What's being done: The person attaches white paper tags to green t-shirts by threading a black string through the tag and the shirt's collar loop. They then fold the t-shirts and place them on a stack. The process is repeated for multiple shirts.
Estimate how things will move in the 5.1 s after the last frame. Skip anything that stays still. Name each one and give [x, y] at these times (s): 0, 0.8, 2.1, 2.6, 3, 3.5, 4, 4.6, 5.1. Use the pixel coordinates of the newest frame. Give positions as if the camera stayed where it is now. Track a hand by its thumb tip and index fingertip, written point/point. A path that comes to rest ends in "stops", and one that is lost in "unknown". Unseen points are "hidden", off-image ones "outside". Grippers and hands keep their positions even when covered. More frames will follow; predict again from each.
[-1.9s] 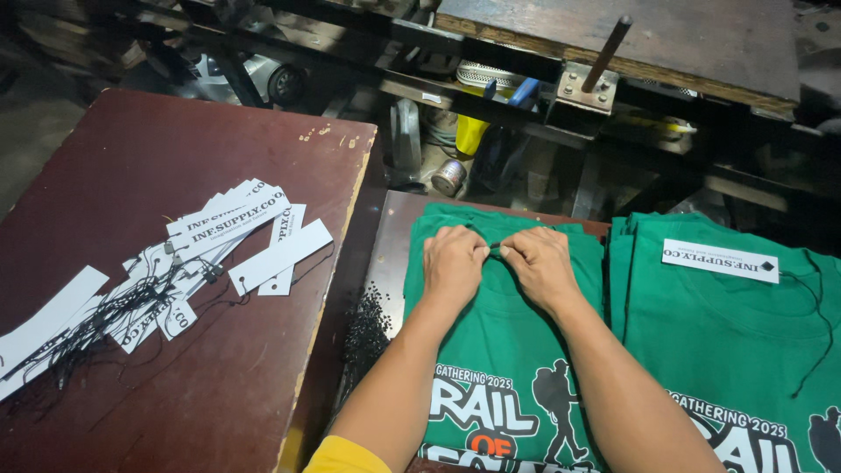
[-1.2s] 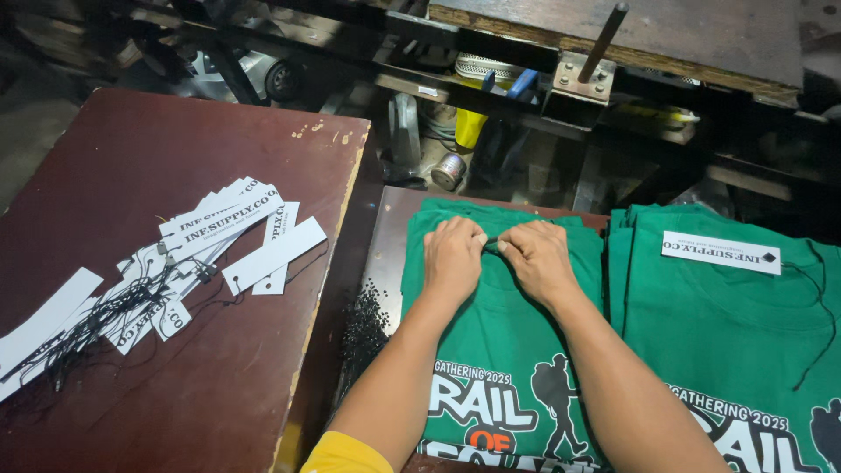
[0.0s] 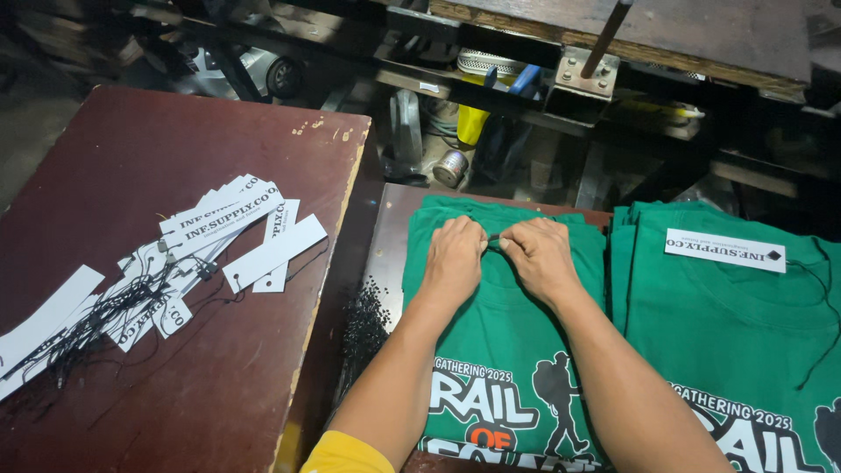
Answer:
left hand: [484, 242]/[479, 246] [482, 239]/[479, 247] [492, 240]/[487, 243] [476, 230]/[480, 224] [481, 242]/[479, 242] [490, 243]/[486, 245] stops

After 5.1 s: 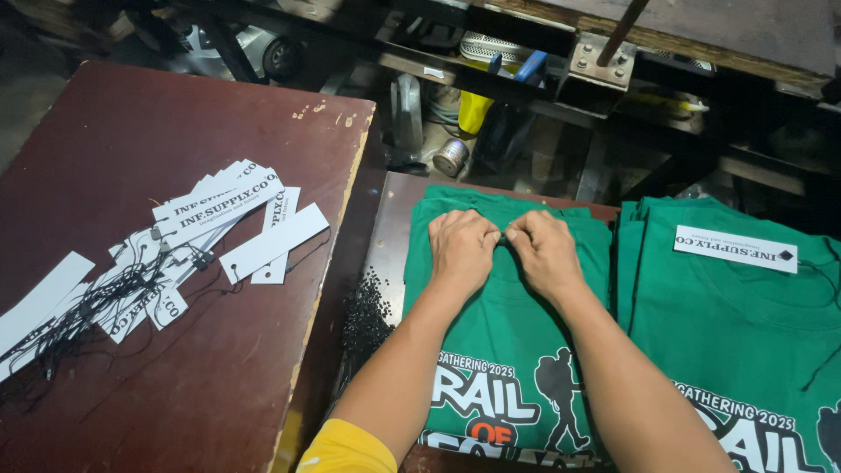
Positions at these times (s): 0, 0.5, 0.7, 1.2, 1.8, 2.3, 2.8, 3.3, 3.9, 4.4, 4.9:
white paper tag with black string: hidden hidden hidden [465, 244] [461, 233] [486, 242] [485, 233] [478, 229] [509, 227] [489, 266] [489, 266]
left hand: [495, 236]/[495, 237] [496, 234]/[496, 233] [477, 212]/[482, 210] [487, 213]/[497, 207] [513, 226]/[512, 226] [525, 235]/[524, 225] [506, 204]/[510, 208] [494, 192]/[494, 189] [517, 212]/[515, 204] [536, 328]/[516, 275] [497, 241]/[483, 219]
right hand: [510, 232]/[514, 236] [515, 228]/[516, 234] [529, 220]/[523, 224] [652, 213]/[646, 213] [675, 271]/[667, 275] [669, 272]/[664, 277] [670, 273]/[662, 280] [669, 273]/[662, 280] [665, 275]/[660, 283] [634, 299]/[642, 304] [526, 269]/[538, 238]

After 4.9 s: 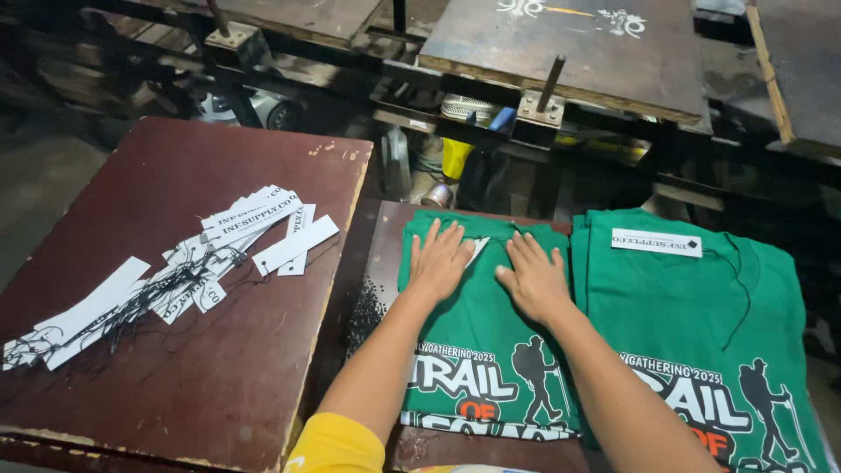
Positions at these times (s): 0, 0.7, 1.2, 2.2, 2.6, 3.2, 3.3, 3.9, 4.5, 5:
green printed t-shirt: [486, 322] [486, 322] [486, 322] [480, 317] [481, 315] [482, 318] [482, 318] [518, 288] [703, 334] [710, 340]
white paper tag with black string: [474, 251] [474, 251] [474, 251] [474, 251] [474, 251] [474, 251] [474, 251] [467, 241] [660, 251] [662, 247]
left hand: [473, 243]/[462, 231] [523, 344]/[505, 301] [503, 400]/[517, 388] [487, 364]/[498, 343] [513, 388]/[511, 380] [511, 406]/[520, 374] [496, 400]/[516, 367] [481, 370]/[507, 346] [722, 430]/[743, 407] [730, 333]/[710, 272]
right hand: [499, 269]/[508, 245] [535, 268]/[540, 244] [595, 278]/[582, 260] [579, 292]/[591, 273] [521, 292]/[527, 271] [528, 280]/[532, 270] [531, 282]/[533, 268] [546, 229]/[550, 193] [776, 299]/[785, 270] [772, 303]/[789, 272]

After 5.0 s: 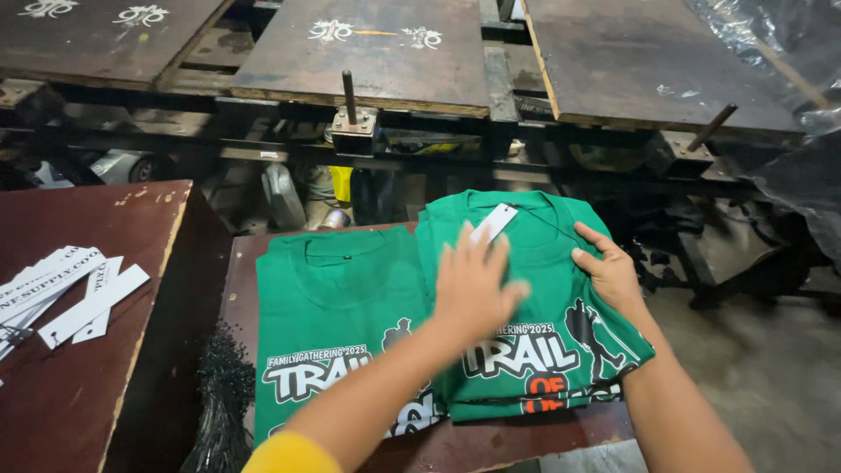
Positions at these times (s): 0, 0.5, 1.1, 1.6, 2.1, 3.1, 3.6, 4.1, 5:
green printed t-shirt: [536, 297] [513, 287] stops
white paper tag with black string: [46, 285] [46, 285] [46, 285] [46, 285] [42, 273] [34, 247] [45, 215] [289, 180] [367, 276]
left hand: [528, 286]/[505, 238] [515, 253]/[497, 215] [515, 263]/[493, 214] [415, 272]/[391, 242] outside/[2, 272] outside outside [214, 201]/[222, 211] [332, 292]/[339, 289]
right hand: [578, 253]/[585, 224] [603, 247]/[616, 205] [541, 241]/[548, 215] [483, 237]/[487, 202] [193, 284]/[178, 262] [67, 244]/[61, 246] [80, 223]/[78, 221] [313, 192]/[310, 187] [376, 284]/[370, 276]

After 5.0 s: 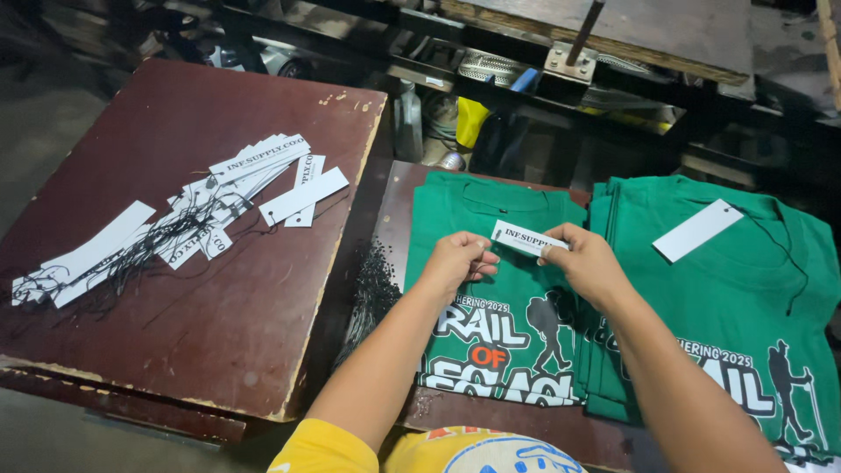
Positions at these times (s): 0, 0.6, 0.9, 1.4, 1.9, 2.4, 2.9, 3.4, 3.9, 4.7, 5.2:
white paper tag with black string: [530, 240] [455, 232] [449, 232] [449, 232] [449, 235] [449, 236] [452, 234] [454, 232] [455, 233] [463, 245] [447, 252]
left hand: [484, 245]/[489, 244] [463, 254]/[449, 240] [456, 251]/[448, 238] [453, 260]/[456, 242] [504, 289]/[505, 281] [496, 283]/[495, 282] [500, 284]/[497, 281] [500, 283]/[495, 281] [504, 283]/[497, 281] [470, 233]/[466, 238] [489, 203]/[482, 204]
right hand: [547, 253]/[540, 243] [500, 222]/[513, 198] [466, 301]/[468, 279] [497, 278]/[500, 284] [511, 289]/[525, 298] [499, 283]/[510, 291] [502, 280]/[508, 290] [504, 280]/[511, 287] [506, 282]/[510, 287] [525, 242]/[522, 238] [510, 217]/[515, 212]

